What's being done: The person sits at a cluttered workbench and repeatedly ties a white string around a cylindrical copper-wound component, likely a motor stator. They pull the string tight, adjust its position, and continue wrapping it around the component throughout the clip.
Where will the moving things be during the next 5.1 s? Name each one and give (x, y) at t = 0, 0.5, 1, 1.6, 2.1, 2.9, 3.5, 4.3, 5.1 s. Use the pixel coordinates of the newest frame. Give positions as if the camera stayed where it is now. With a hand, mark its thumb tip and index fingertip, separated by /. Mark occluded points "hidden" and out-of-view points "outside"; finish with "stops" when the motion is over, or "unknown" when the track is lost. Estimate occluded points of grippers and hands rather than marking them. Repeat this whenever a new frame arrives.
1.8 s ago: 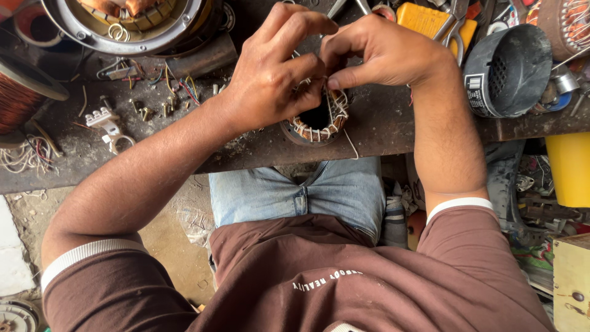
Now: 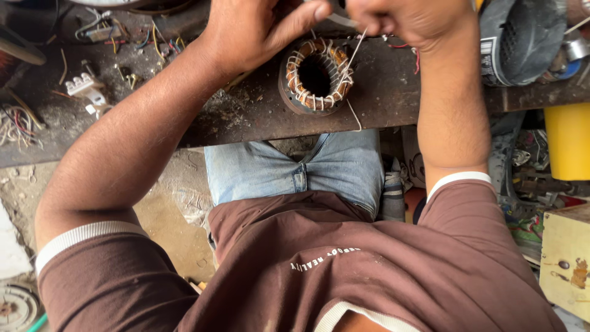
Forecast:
copper-wound motor stator: (315, 77) (315, 77) (315, 77) (301, 99) (307, 101) (309, 96) (309, 96) (309, 96) (321, 120)
white string: (357, 50) (395, 137) (376, 108) (353, 120) (379, 153) (364, 162) (345, 162) (329, 154) (321, 167)
copper wire needle: hidden hidden hidden hidden hidden hidden hidden (350, 194) (355, 143)
right hand: (359, 1)/(375, 16) outside (378, 175)/(380, 177) (355, 90)/(365, 89) (444, 91)/(428, 89) (447, 157)/(445, 157) (530, 158)/(517, 165) (363, 199)/(357, 189) (373, 162)/(377, 159)

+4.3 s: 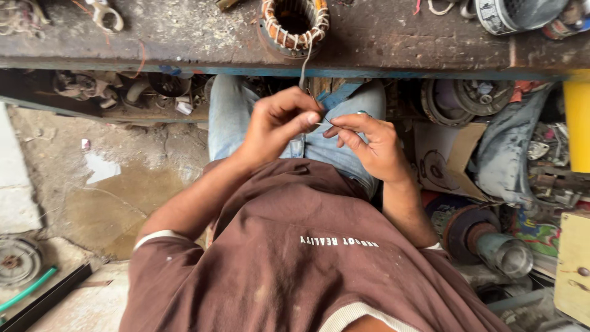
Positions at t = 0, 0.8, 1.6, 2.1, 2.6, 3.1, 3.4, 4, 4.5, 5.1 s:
white string: (305, 74) (301, 100) (301, 69) (298, 74) (299, 69) (297, 69) (296, 77) (291, 79) (298, 78) (297, 109)
copper wire needle: (326, 121) (334, 74) (326, 99) (328, 106) hidden hidden hidden hidden hidden hidden
left hand: (316, 115)/(320, 113) (286, 51)/(278, 36) (317, 104)/(314, 112) (321, 114)/(318, 110) (321, 114)/(317, 105) (320, 114)/(316, 108) (319, 128)/(314, 119) (317, 105)/(320, 111) (311, 106)/(303, 114) (288, 94)/(286, 100)
right hand: (340, 131)/(334, 119) (352, 95)/(355, 91) (342, 102)/(352, 94) (330, 110)/(335, 104) (335, 111)/(333, 113) (330, 112)/(335, 108) (329, 117)/(321, 118) (309, 133)/(309, 120) (301, 153)/(300, 151) (313, 141)/(313, 140)

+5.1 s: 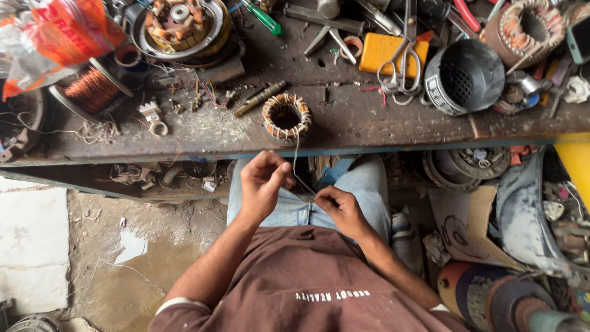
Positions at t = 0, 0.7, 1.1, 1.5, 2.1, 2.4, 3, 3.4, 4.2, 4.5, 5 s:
white string: (297, 175) (300, 183) (304, 167) (306, 169) (306, 165) (303, 158) (288, 151) (291, 195) (280, 187) (286, 183) (289, 179)
left hand: (287, 164)/(286, 169) (289, 143)/(268, 120) (258, 103)/(242, 77) (285, 134)/(268, 103) (288, 140)/(274, 107) (285, 137)/(271, 103) (295, 174)/(291, 173) (290, 147)/(288, 152) (263, 105)/(255, 101) (268, 109)/(259, 105) (288, 118)/(278, 114)
right hand: (314, 201)/(315, 201) (353, 156)/(338, 150) (358, 114)/(339, 117) (351, 117)/(333, 123) (348, 122)/(331, 126) (349, 128)/(333, 133) (293, 192)/(296, 190) (315, 176)/(315, 172) (336, 169)/(339, 166) (328, 162)/(331, 159) (312, 150)/(315, 146)

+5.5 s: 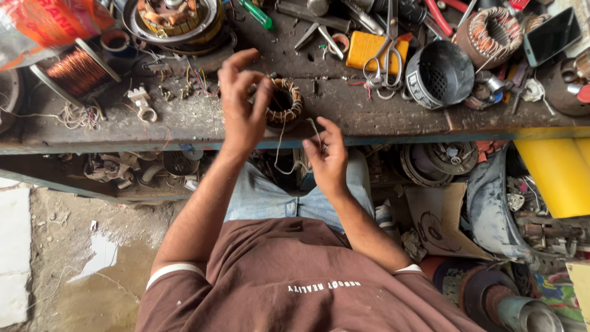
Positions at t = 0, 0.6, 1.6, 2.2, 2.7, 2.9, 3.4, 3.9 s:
white string: (287, 172) (308, 140) (439, 141) (410, 128) (392, 151) (386, 155) (387, 150) (302, 188)
copper wire needle: (344, 162) (406, 210) hidden hidden hidden hidden hidden hidden
left hand: (268, 81)/(265, 84) (395, 217)/(393, 217) (328, 225)/(326, 219) (296, 112)/(290, 107) (288, 120)/(291, 110) (292, 121)/(286, 115) (290, 117)/(285, 110) (281, 122)/(280, 116)
right hand: (305, 142)/(319, 120) (293, 167)/(297, 170) (540, 179)/(496, 162) (537, 167)/(498, 160) (490, 149)/(456, 152) (477, 147)/(445, 152) (514, 171)/(487, 190) (325, 179)/(329, 194)

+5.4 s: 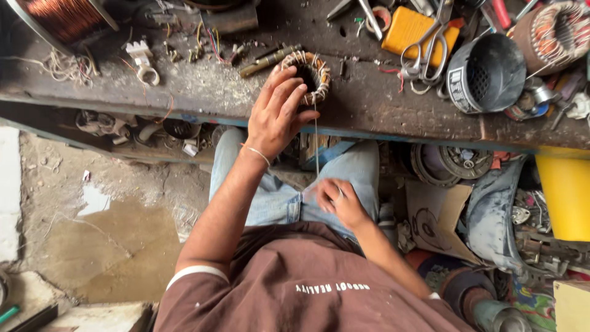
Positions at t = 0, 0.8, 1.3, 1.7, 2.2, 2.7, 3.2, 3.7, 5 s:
white string: (317, 161) (331, 194) (308, 156) (302, 138) (271, 153) (281, 146) (291, 171) (310, 184) (302, 134)
copper wire needle: hidden hidden hidden hidden hidden hidden hidden (180, 153) (325, 181)
left hand: (318, 115)/(306, 85) (292, 233)/(294, 186) (316, 231)/(322, 220) (296, 178)/(311, 179) (242, 143)/(244, 143) (240, 130)/(246, 130) (291, 170)/(290, 154) (189, 148)/(210, 149) (308, 153)/(319, 171)
right hand: (326, 182)/(323, 199) (353, 161)/(338, 163) (368, 169)/(367, 152) (299, 215)/(288, 211) (307, 185)/(302, 168) (277, 205)/(269, 205) (323, 168)/(320, 176) (330, 190)/(330, 192) (339, 200)/(341, 181)

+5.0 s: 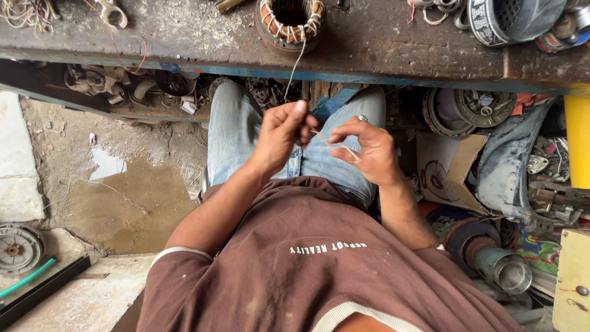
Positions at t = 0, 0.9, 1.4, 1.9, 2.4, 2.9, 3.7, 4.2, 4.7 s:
copper-wound motor stator: (289, 20) (287, 16) (275, 3) (278, 8) (281, 11) (284, 12) (287, 13) (283, 12) hidden
white string: (291, 78) (321, 123) (268, 123) (259, 114) (261, 111) (255, 123) (273, 107) (278, 122) (261, 111)
copper wire needle: (318, 134) (354, 99) (320, 12) (295, 24) (293, 27) (292, 39) (297, 44) hidden hidden
left hand: (299, 101)/(312, 124) (304, 53)/outside (275, 11)/outside (283, 26)/outside (288, 35)/outside (292, 42)/outside (292, 51)/(276, 21) (287, 8)/(282, 3) outside
right hand: (334, 156)/(336, 134) (366, 109)/(364, 100) (337, 54)/(331, 29) (307, 57)/(300, 36) (318, 53)/(311, 33) (305, 65)/(299, 46) (296, 66)/(293, 47) (287, 67)/(280, 47) (310, 91)/(330, 65)

